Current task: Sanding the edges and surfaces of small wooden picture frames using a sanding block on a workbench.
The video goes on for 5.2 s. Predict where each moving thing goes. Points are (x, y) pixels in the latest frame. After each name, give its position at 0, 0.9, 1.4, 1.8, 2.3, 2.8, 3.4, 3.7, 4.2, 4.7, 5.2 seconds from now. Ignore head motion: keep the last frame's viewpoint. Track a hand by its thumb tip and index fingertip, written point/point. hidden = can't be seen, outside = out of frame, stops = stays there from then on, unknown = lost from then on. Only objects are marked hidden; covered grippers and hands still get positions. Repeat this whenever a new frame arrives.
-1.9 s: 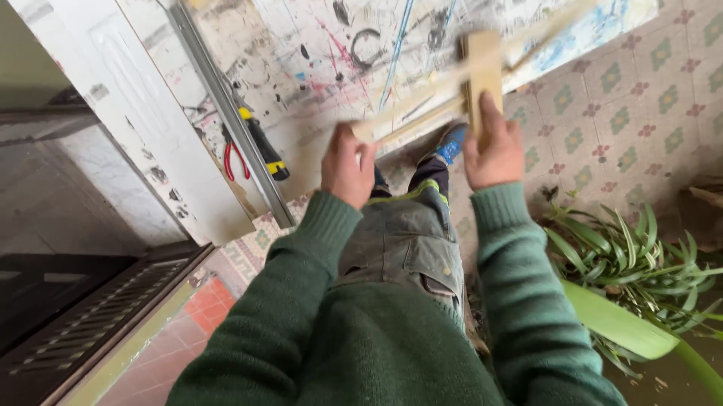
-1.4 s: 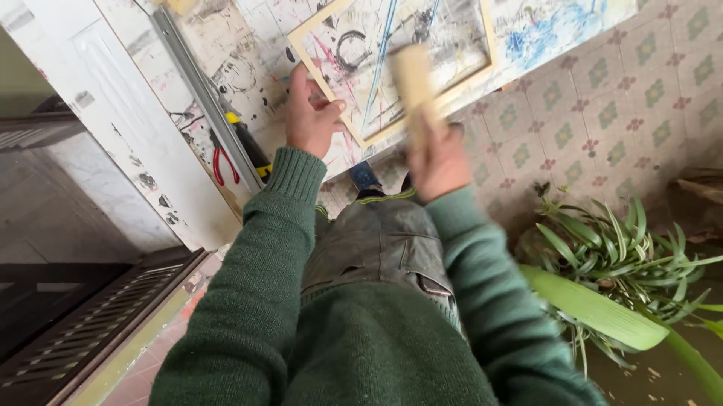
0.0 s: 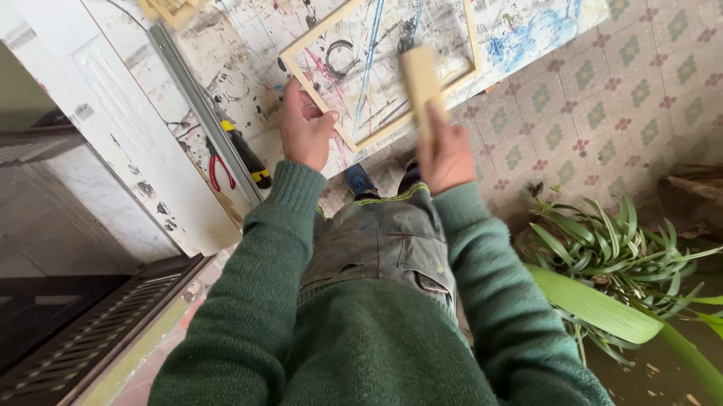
light wooden picture frame: (382, 59) (425, 132) (435, 139) (438, 143) (420, 140) (415, 145) (415, 144) (414, 145) stops
wooden sanding block: (425, 95) (457, 105) (470, 109) (469, 116) (424, 137) (458, 137) (421, 138) (417, 125) (463, 132) (441, 142) (451, 120)
left hand: (334, 117)/(310, 75) (406, 208)/(398, 206) (410, 149)/(411, 146) (413, 148)/(409, 146) (399, 147)/(398, 147) (398, 147)/(396, 146) (395, 146)/(394, 146) (393, 148)/(395, 149) (396, 149)/(392, 148) (395, 149)/(392, 149) (390, 152)/(388, 150)
right hand: (424, 139)/(436, 106) (459, 152)/(465, 118) (472, 155)/(478, 120) (469, 158)/(469, 126) (445, 173)/(440, 142) (466, 172)/(462, 145) (439, 171)/(435, 142) (438, 166)/(436, 139) (473, 173)/(474, 141) (456, 177)/(452, 149) (457, 162)/(458, 131)

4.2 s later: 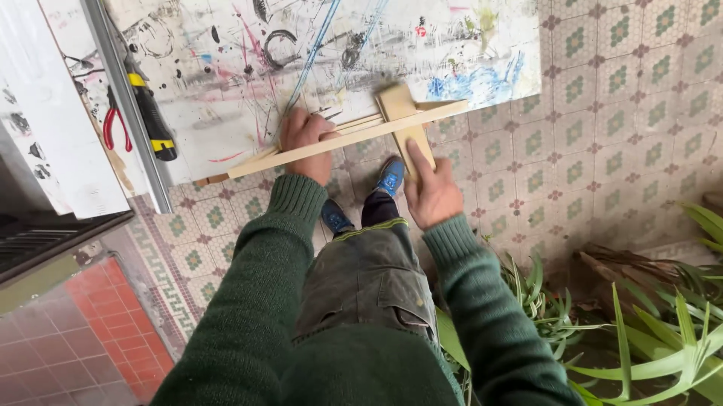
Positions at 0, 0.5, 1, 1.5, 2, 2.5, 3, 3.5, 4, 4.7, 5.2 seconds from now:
light wooden picture frame: (348, 135) (353, 134) (347, 134) (371, 168) (346, 80) (340, 77) (339, 74) (342, 74) (347, 78) (330, 71) (337, 71)
wooden sanding block: (407, 131) (382, 137) (397, 116) (407, 123) (419, 138) (432, 142) (410, 131) (426, 130) (440, 136) (412, 126) (405, 111)
left hand: (333, 133)/(327, 131) (332, 133)/(328, 132) (325, 135)/(322, 131) (294, 182)/(285, 160) (287, 136)/(246, 94) (285, 131)/(248, 87) (285, 132)/(247, 87) (287, 136)/(253, 96) (292, 131)/(260, 94) (280, 130)/(265, 109) (282, 131)/(268, 110)
right hand: (409, 178)/(415, 143) (391, 179)/(392, 146) (396, 163)/(402, 130) (409, 170)/(415, 132) (424, 175)/(419, 141) (448, 179)/(440, 144) (434, 162)/(420, 133) (453, 162)/(435, 133) (463, 168)/(449, 134) (430, 161)/(423, 124) (414, 156)/(415, 122)

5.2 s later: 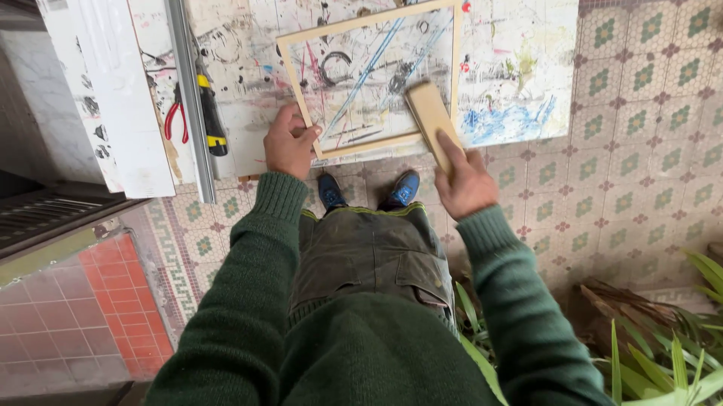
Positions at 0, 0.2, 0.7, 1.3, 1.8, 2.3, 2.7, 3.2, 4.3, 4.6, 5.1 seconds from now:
light wooden picture frame: (376, 81) (372, 81) (368, 80) (370, 84) (365, 83) (372, 89) (371, 90) (380, 95) (410, 123) (401, 132) (416, 104)
wooden sanding block: (436, 126) (383, 145) (394, 155) (439, 150) (429, 139) (430, 148) (401, 154) (405, 149) (420, 120) (388, 146) (426, 214)
left hand: (317, 133)/(306, 111) (315, 133)/(302, 112) (313, 131)/(299, 107) (311, 132)/(299, 111) (309, 133)/(295, 111) (310, 136)/(295, 113) (308, 136)/(296, 115) (310, 134)/(301, 122) (314, 142)/(310, 137) (314, 148)/(312, 139) (329, 145)/(323, 135)
right hand: (439, 170)/(444, 138) (396, 186)/(394, 152) (406, 196)/(401, 160) (443, 188)/(446, 159) (436, 177)/(440, 148) (435, 187)/(439, 155) (409, 195)/(407, 161) (410, 185)/(411, 153) (410, 164)/(421, 134) (387, 190)/(385, 154) (427, 251)/(432, 217)

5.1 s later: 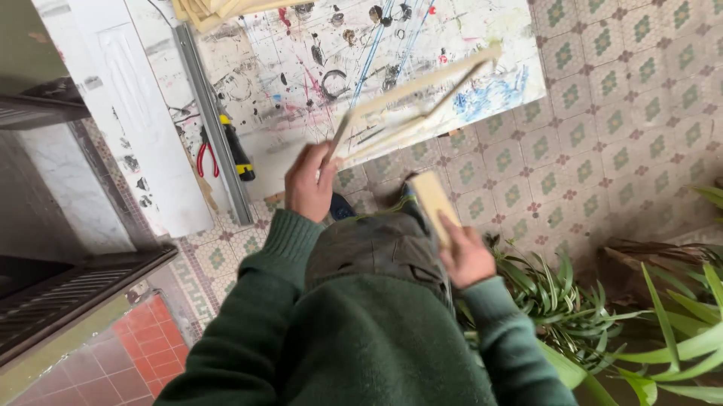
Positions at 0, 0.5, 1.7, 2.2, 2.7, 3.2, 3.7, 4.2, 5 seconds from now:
light wooden picture frame: (409, 111) (438, 114) (438, 108) (435, 103) (446, 113) (454, 112) (451, 115) stops
wooden sanding block: (437, 211) (440, 182) (428, 117) (399, 146) (419, 149) (431, 114) (405, 122) (387, 140) (383, 135)
left hand: (337, 161)/(330, 152) (415, 126)/(419, 97) (371, 149)/(363, 135) (369, 147)/(361, 135) (372, 145)/(365, 129) (371, 146)/(365, 128) (369, 145)/(365, 125) (369, 148)/(365, 127) (367, 148)/(359, 132)
right hand: (444, 246)/(443, 213) (447, 214)/(451, 181) (422, 156)/(436, 121) (404, 181)/(408, 151) (421, 183)/(425, 150) (424, 154)/(437, 122) (404, 165)/(411, 131) (390, 182)/(392, 152) (382, 176)/(386, 146)

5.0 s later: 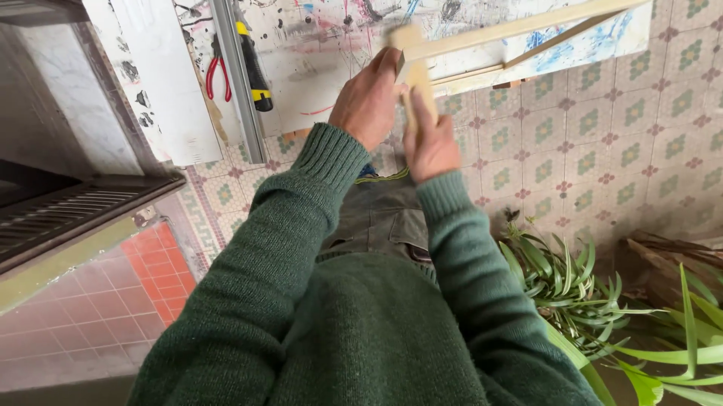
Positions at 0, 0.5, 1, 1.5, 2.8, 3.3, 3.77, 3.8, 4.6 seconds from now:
light wooden picture frame: (506, 52) (505, 45) (506, 45) (507, 42) (496, 47) (488, 54) (471, 43) (470, 41) (428, 5)
wooden sanding block: (416, 77) (414, 102) (415, 109) (486, 63) (472, 55) (448, 59) (428, 70) (416, 85) (421, 84)
left hand: (400, 84)/(393, 64) (398, 80)/(395, 56) (402, 82)/(398, 58) (402, 83)/(396, 61) (395, 85)/(390, 72) (392, 83)/(387, 73) (389, 81)/(381, 66) (388, 79)/(380, 63) (364, 29)/outside
right hand: (409, 125)/(418, 90) (405, 147)/(417, 110) (407, 156)/(414, 118) (467, 121)/(485, 82) (457, 113)/(472, 72) (433, 113)/(449, 72) (429, 123)/(439, 86) (423, 130)/(432, 93) (420, 137)/(434, 97)

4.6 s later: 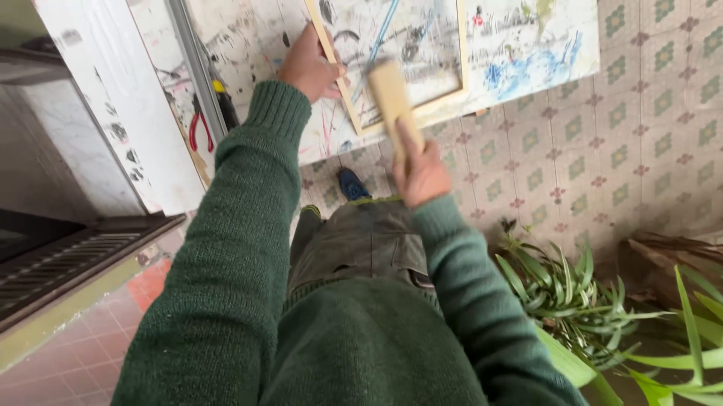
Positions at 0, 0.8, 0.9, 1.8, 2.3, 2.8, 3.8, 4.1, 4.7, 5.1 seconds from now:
light wooden picture frame: (395, 41) (393, 43) (392, 41) (385, 34) (379, 35) (381, 36) (382, 24) (388, 40) (418, 76) (419, 83)
wooden sanding block: (396, 111) (396, 102) (381, 138) (433, 95) (442, 102) (454, 102) (402, 101) (425, 80) (369, 124) (365, 127)
left hand: (339, 67)/(332, 35) (335, 58)/(330, 31) (333, 56)/(328, 31) (332, 54)/(325, 30) (332, 63)/(324, 39) (332, 69)/(325, 43) (336, 75)/(326, 56) (339, 89)/(328, 75) (338, 124)/(334, 115) (331, 130)/(329, 121)
right hand: (402, 159)/(409, 122) (392, 148)/(402, 114) (377, 182)/(386, 148) (447, 137)/(444, 99) (464, 144)/(453, 106) (476, 138)/(466, 101) (421, 142)/(418, 108) (421, 129)/(425, 94) (383, 170)/(378, 133) (372, 171)/(373, 135)

